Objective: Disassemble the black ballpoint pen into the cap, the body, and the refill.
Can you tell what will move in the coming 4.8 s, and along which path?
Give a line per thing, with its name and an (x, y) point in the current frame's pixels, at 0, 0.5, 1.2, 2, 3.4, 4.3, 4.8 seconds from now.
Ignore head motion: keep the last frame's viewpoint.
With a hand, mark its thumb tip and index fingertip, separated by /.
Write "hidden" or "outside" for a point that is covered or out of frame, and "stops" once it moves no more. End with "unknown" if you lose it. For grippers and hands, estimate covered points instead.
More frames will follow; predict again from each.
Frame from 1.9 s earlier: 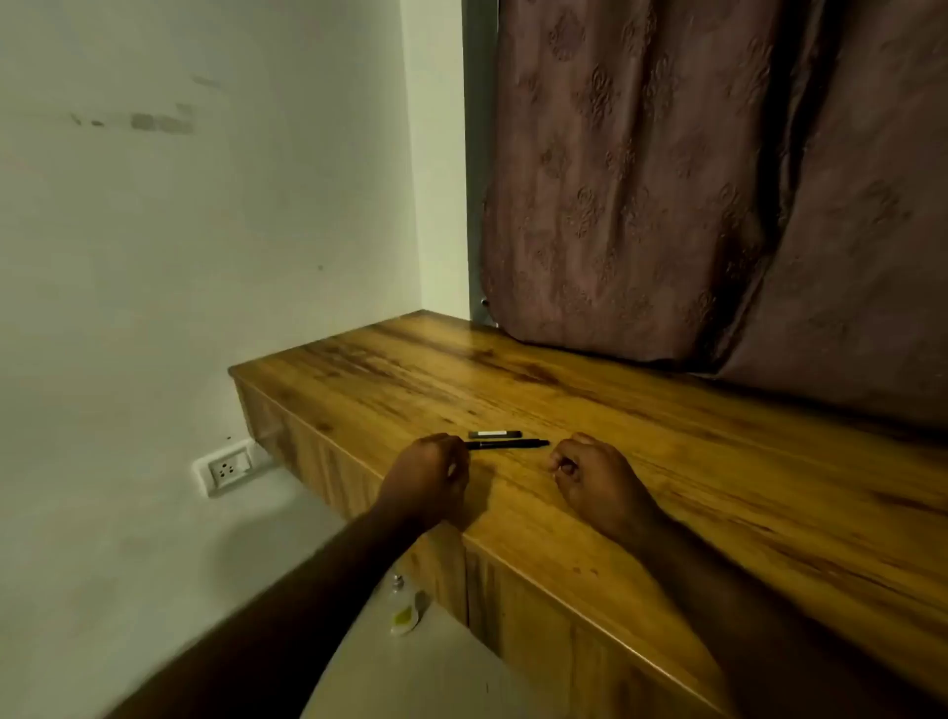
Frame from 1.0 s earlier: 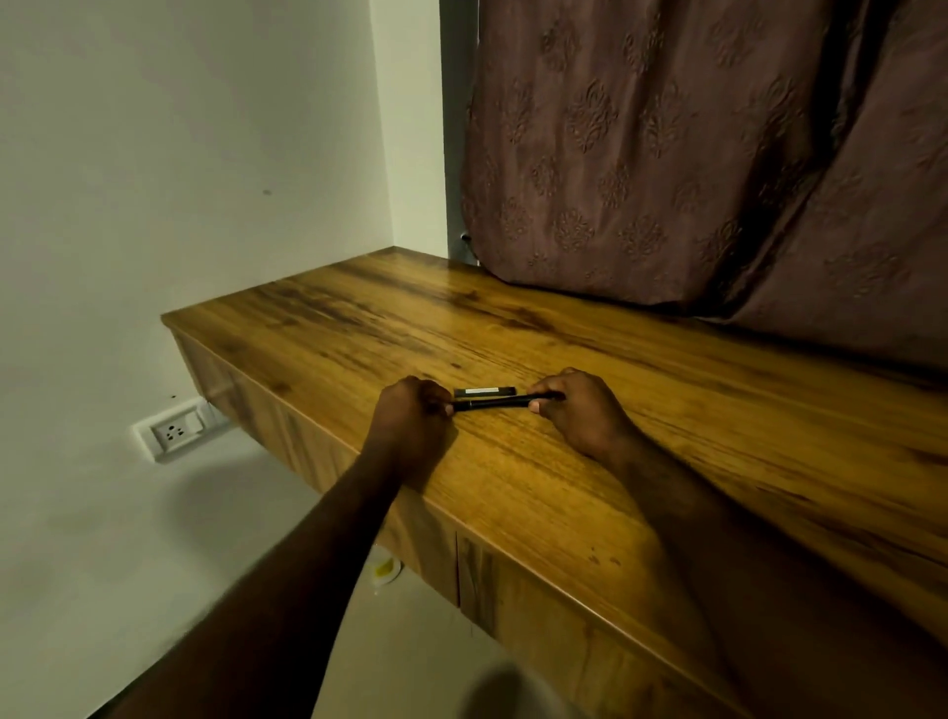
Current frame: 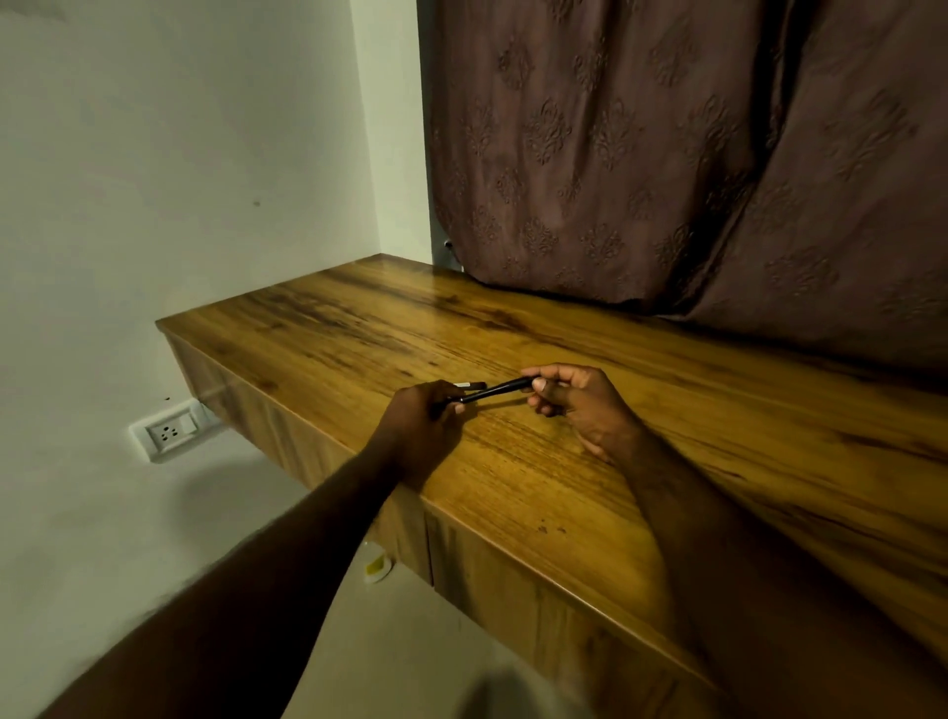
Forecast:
black pen body: (487, 391) (491, 393) (496, 392) (502, 395) (501, 402) (505, 401) (509, 405)
left hand: (469, 402)/(477, 399) (469, 401)/(460, 403) (468, 398)/(478, 397) (509, 402)/(492, 404) stops
right hand: (533, 386)/(521, 377) (532, 377)/(525, 382) (532, 382)/(526, 384) (527, 389)/(520, 388) (569, 394)/(551, 387) (530, 394)/(523, 394) (544, 391)/(541, 397)

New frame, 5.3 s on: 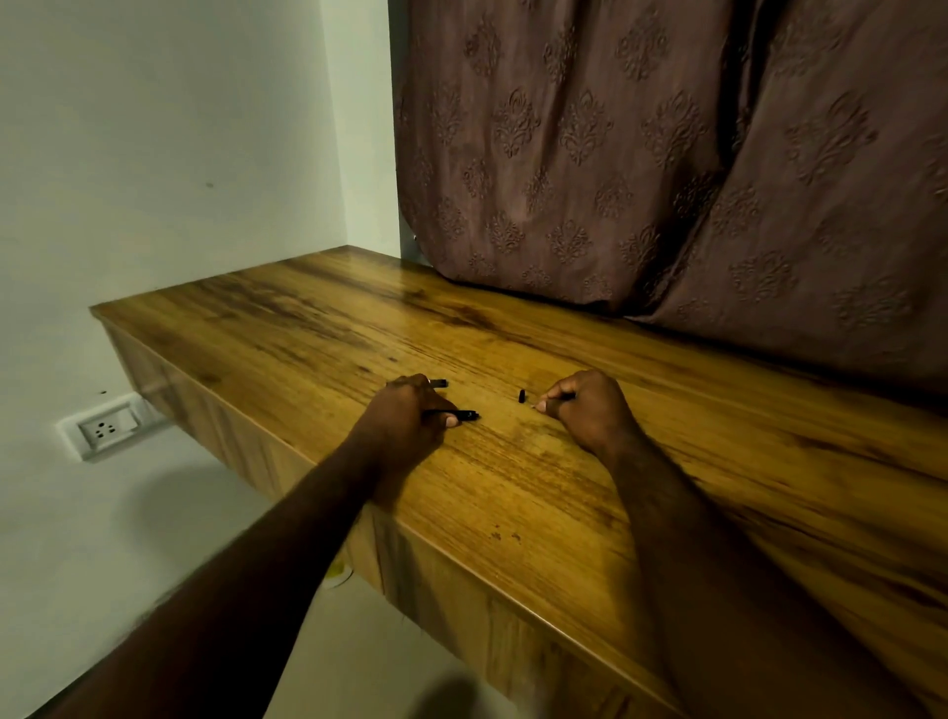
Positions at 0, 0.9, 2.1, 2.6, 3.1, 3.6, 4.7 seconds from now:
black pen body: (456, 415) (480, 421) stops
slim refill case with white label: (431, 383) hidden (405, 364) (478, 397) (472, 400) (472, 398) (476, 392)
black refill case lid: (441, 383) (441, 383) (425, 356) hidden hidden hidden hidden
left hand: (451, 417)/(454, 417) (457, 413)/(452, 408) (397, 372)/(388, 375) (478, 409)/(462, 407) (484, 414)/(465, 406) (478, 411)/(465, 406) (466, 405)/(467, 394)
right hand: (534, 407)/(536, 410) (557, 376)/(554, 383) (504, 381)/(504, 393) (502, 377)/(490, 400) (494, 384)/(491, 391) (498, 387)/(494, 395) (534, 425)/(531, 430)

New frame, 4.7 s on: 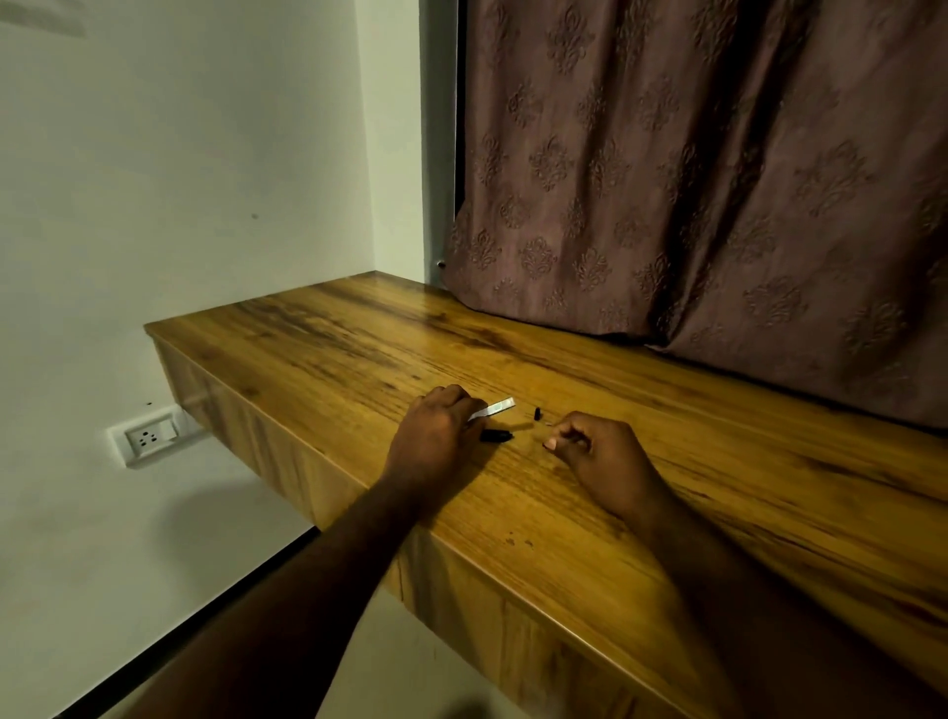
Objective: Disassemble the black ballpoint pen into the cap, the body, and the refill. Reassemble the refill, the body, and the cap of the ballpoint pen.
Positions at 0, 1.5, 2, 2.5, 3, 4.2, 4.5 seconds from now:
slim refill case with white label: (495, 408) (528, 427) (529, 427) (526, 424) (522, 416) (507, 407) (505, 405)
left hand: (485, 419)/(486, 409) (509, 428)/(520, 411) (504, 430)/(520, 412) (503, 431)/(514, 413) (498, 431)/(509, 411) (494, 414)/(499, 401) (492, 410)/(498, 399)
right hand: (549, 440)/(546, 445) (542, 434)/(536, 435) (541, 429)/(534, 434) (540, 428)/(530, 431) (548, 418)/(535, 426) (578, 413)/(571, 416) (580, 407)/(578, 412)

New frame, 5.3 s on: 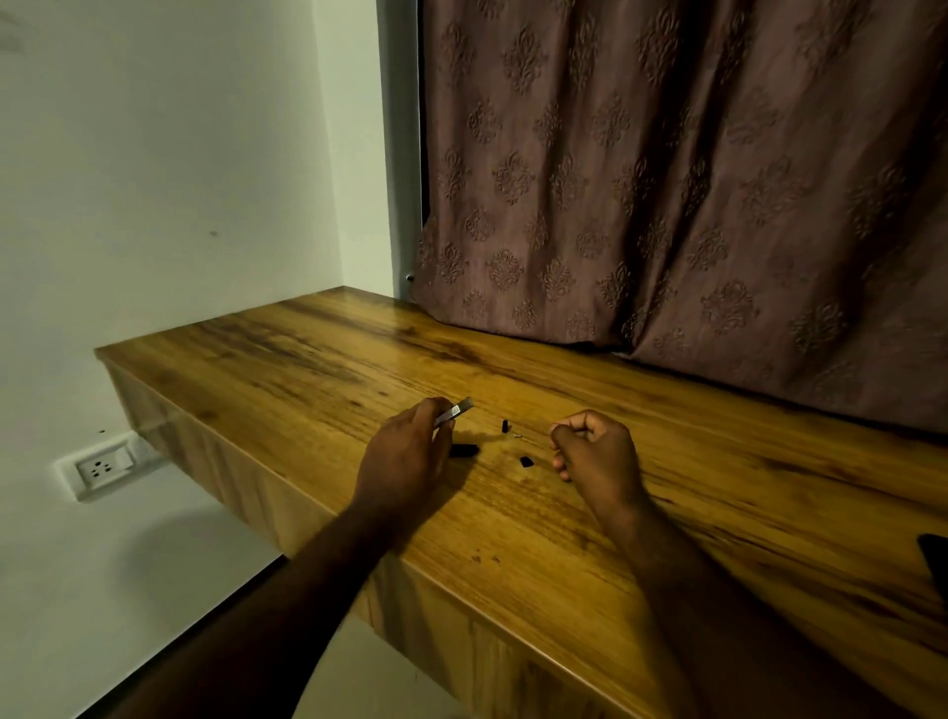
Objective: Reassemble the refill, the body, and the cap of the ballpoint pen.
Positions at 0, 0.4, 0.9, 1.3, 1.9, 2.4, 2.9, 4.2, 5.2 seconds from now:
black pen body: (462, 451) (462, 451) (462, 451) (462, 451) (462, 451) (462, 451) (462, 451) (462, 451) (431, 449)
slim refill case with white label: (452, 412) (445, 413) (441, 413) (440, 412) (444, 414) (441, 412) (449, 416) (463, 426) (410, 406)
black refill case lid: (526, 461) (526, 461) (526, 461) (526, 461) (526, 461) (526, 461) hidden (488, 425) (422, 406)
left hand: (449, 422)/(448, 406) (448, 422)/(446, 412) (448, 424)/(445, 414) (449, 425)/(446, 414) (450, 425)/(447, 415) (446, 423)/(445, 414) (449, 427)/(452, 418) (463, 437)/(464, 424) (395, 417)/(399, 416)
right hand: (557, 427)/(553, 432) (547, 408)/(547, 422) (514, 428)/(526, 435) (517, 431)/(529, 445) (520, 436)/(527, 447) (531, 445)/(543, 460) (512, 454)/(513, 451) (498, 423)/(485, 415) (474, 444)/(468, 448)

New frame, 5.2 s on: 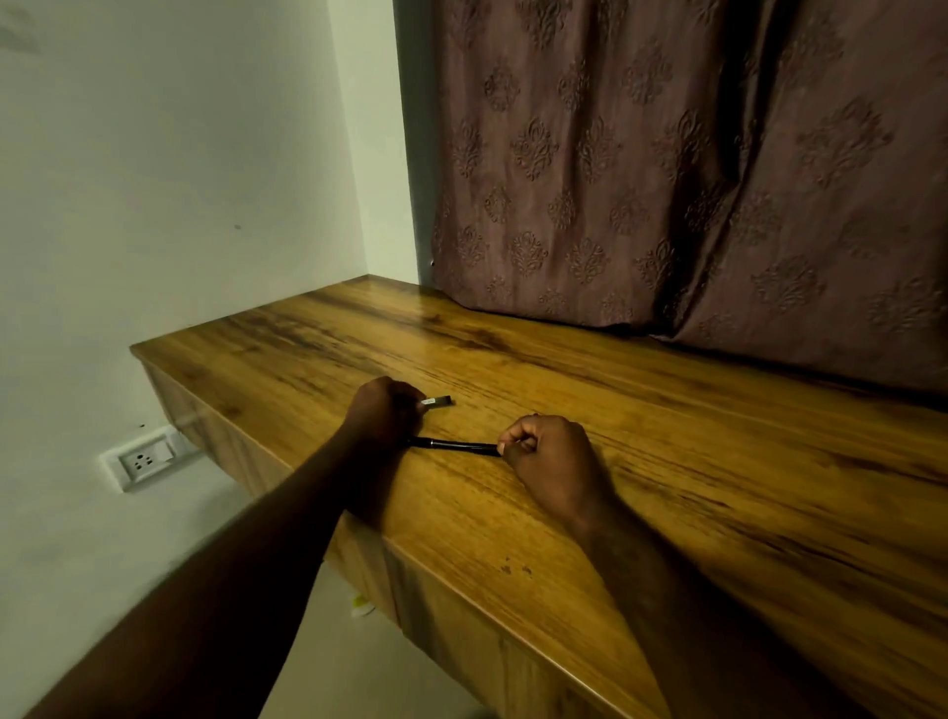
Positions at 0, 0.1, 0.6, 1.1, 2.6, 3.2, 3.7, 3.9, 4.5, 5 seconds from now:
black pen body: (456, 446) (457, 448) (447, 451) (499, 441) (475, 404) (485, 420) (485, 412) (485, 422) stops
left hand: (419, 412)/(423, 410) (422, 406)/(426, 408) (374, 387)/(383, 384) (492, 447)/(484, 452) (473, 419)/(470, 409) (491, 426)/(473, 435) (481, 428)/(476, 424) (492, 430)/(478, 438) stops
right hand: (502, 441)/(496, 446) (504, 441)/(495, 445) (479, 464)/(487, 453) (519, 439)/(517, 437) (506, 424)/(505, 431) (491, 436)/(491, 433) (532, 408)/(535, 403) (537, 402)/(532, 396) (527, 411)/(522, 405) (524, 415)/(517, 409)

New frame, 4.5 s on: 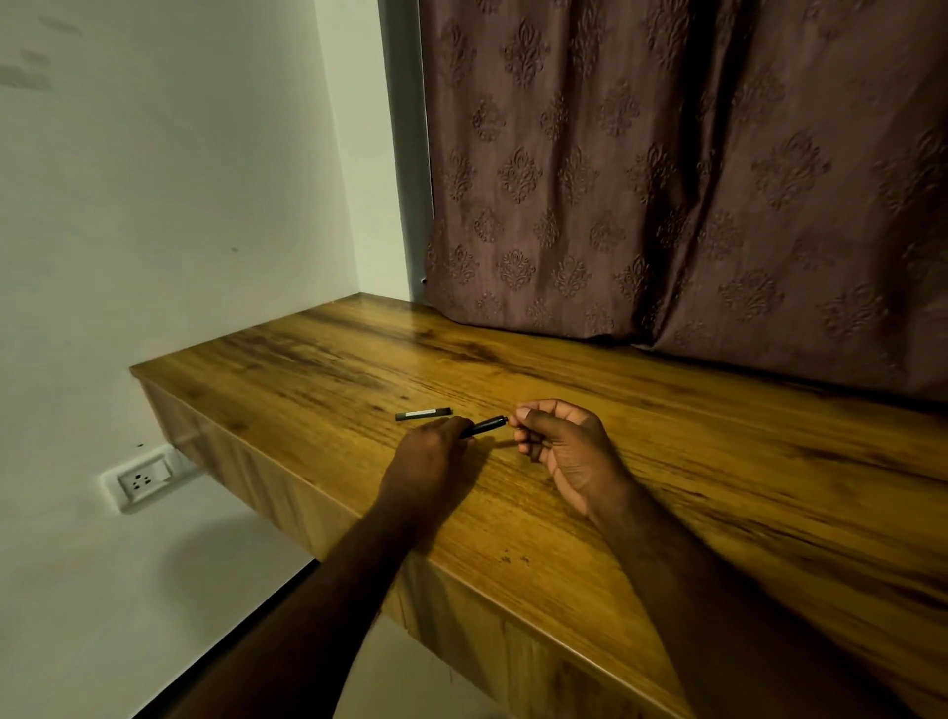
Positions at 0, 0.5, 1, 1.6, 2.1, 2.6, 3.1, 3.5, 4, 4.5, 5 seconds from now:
right hand: (519, 416)/(514, 410) (517, 420)/(510, 414) (512, 424)/(504, 420) (512, 427)/(501, 418) (524, 413)/(518, 401) (567, 422)/(559, 417) (541, 430)/(537, 437) (533, 413)/(531, 407) (521, 423)/(512, 416) stops

